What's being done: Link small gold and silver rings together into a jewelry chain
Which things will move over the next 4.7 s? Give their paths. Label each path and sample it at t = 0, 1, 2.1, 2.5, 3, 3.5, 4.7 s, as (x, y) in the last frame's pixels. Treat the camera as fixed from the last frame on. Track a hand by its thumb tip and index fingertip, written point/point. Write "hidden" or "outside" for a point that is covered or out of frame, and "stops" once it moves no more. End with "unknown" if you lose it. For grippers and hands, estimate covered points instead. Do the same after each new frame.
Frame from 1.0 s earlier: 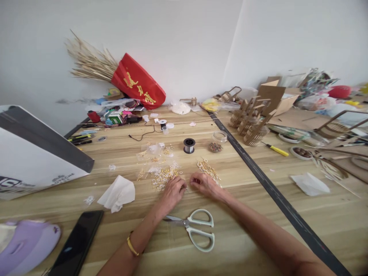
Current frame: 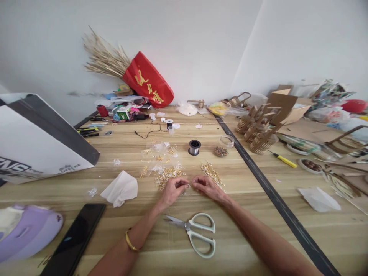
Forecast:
right hand: (192, 184)/(194, 188) (191, 186)/(192, 189) (191, 187)/(192, 190) (191, 188)/(191, 190) (194, 186)/(195, 186) (199, 177)/(199, 178) (190, 187)/(193, 185)

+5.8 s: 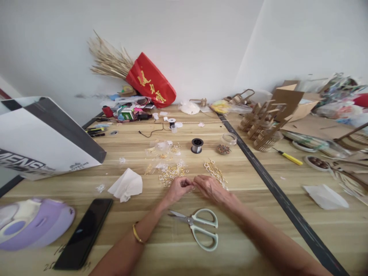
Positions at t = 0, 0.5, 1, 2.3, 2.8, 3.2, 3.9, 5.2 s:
thin silver and gold beaded jewelry chain: (192, 189) (193, 189) (191, 190) (188, 188) (187, 189) (190, 189) (190, 188) (173, 200)
left hand: (197, 188)/(194, 188) (196, 189)/(194, 187) (195, 186)/(193, 187) (193, 182)/(190, 184) (194, 185)/(191, 182) (194, 188)/(195, 187) (187, 187)/(188, 191) (164, 206)/(168, 201)
right hand: (195, 184)/(197, 189) (195, 180)/(197, 187) (193, 181)/(195, 187) (193, 186)/(193, 187) (200, 174)/(201, 176) (198, 174)/(199, 177) (196, 185)/(194, 187) (192, 190)/(192, 193)

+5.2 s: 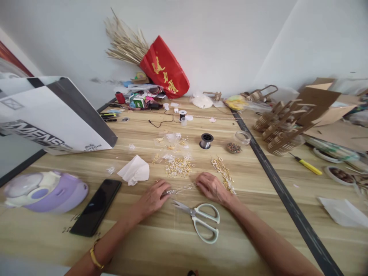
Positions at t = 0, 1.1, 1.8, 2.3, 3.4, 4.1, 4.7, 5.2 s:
thin silver and gold beaded jewelry chain: (177, 190) (170, 191) (186, 187) (161, 193) (179, 188) (179, 188) (158, 193) (160, 193)
left hand: (168, 194)/(172, 190) (145, 196)/(145, 199) (181, 184)/(182, 178) (192, 181)/(189, 188) (173, 166)/(170, 172) (169, 166)/(165, 174) (191, 190)/(190, 197) (193, 186)/(191, 193)
right hand: (198, 183)/(197, 186) (196, 186)/(196, 189) (199, 184)/(197, 186) (196, 186)/(195, 188) (206, 178)/(205, 179) (241, 183)/(238, 184) (237, 172)/(236, 168) (190, 192)/(184, 183)

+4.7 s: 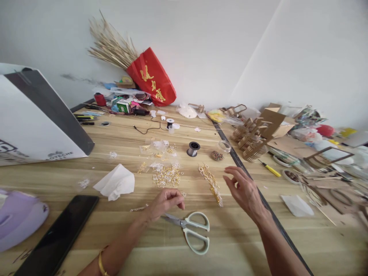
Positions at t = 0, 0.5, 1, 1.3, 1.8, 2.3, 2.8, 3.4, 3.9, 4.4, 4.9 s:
thin silver and gold beaded jewelry chain: (146, 206) (148, 206) (150, 206) (150, 206) (149, 206) (149, 206) (149, 205) (150, 207) (151, 207) (153, 206) (155, 204)
left hand: (185, 199)/(184, 207) (187, 195)/(184, 203) (183, 193)/(180, 200) (185, 200)/(186, 204) (185, 198)/(185, 203) (184, 195)/(182, 201) (182, 194)/(181, 199) (180, 193)/(180, 198) (181, 196)/(183, 199) stops
right hand: (226, 178)/(224, 174) (182, 201)/(176, 193) (195, 203)/(191, 200) (194, 207)/(184, 187) (185, 203)/(180, 197) (188, 196)/(186, 199) (187, 195)/(185, 198) (186, 195)/(185, 197) (186, 200)/(183, 194) (189, 195)/(185, 198) (188, 194)/(186, 197)

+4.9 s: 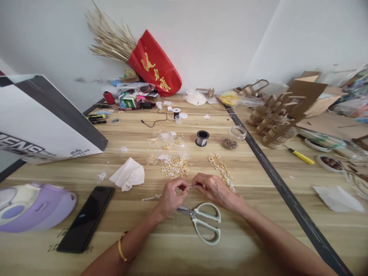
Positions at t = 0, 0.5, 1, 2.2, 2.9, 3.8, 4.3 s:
thin silver and gold beaded jewelry chain: (158, 197) (173, 188) stops
left hand: (187, 188)/(188, 191) (184, 179)/(184, 184) (173, 168)/(176, 169) (166, 165)/(169, 166) (174, 169)/(174, 173) (169, 165)/(170, 167) (170, 167)/(172, 167)
right hand: (195, 186)/(193, 189) (202, 173)/(201, 175) (199, 173)/(198, 175) stops

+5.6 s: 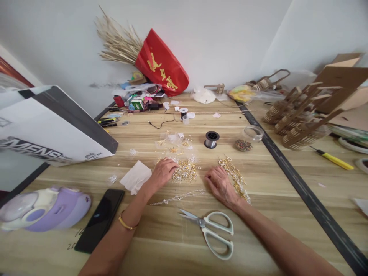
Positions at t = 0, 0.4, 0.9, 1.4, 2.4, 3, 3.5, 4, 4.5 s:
left hand: (176, 167)/(179, 169) (185, 168)/(186, 170) (186, 157)/(188, 159) (190, 155)/(189, 158) (201, 158)/(198, 159) (190, 178)/(192, 167) (184, 188)/(188, 173) (191, 191)/(195, 175) (191, 194)/(194, 177)

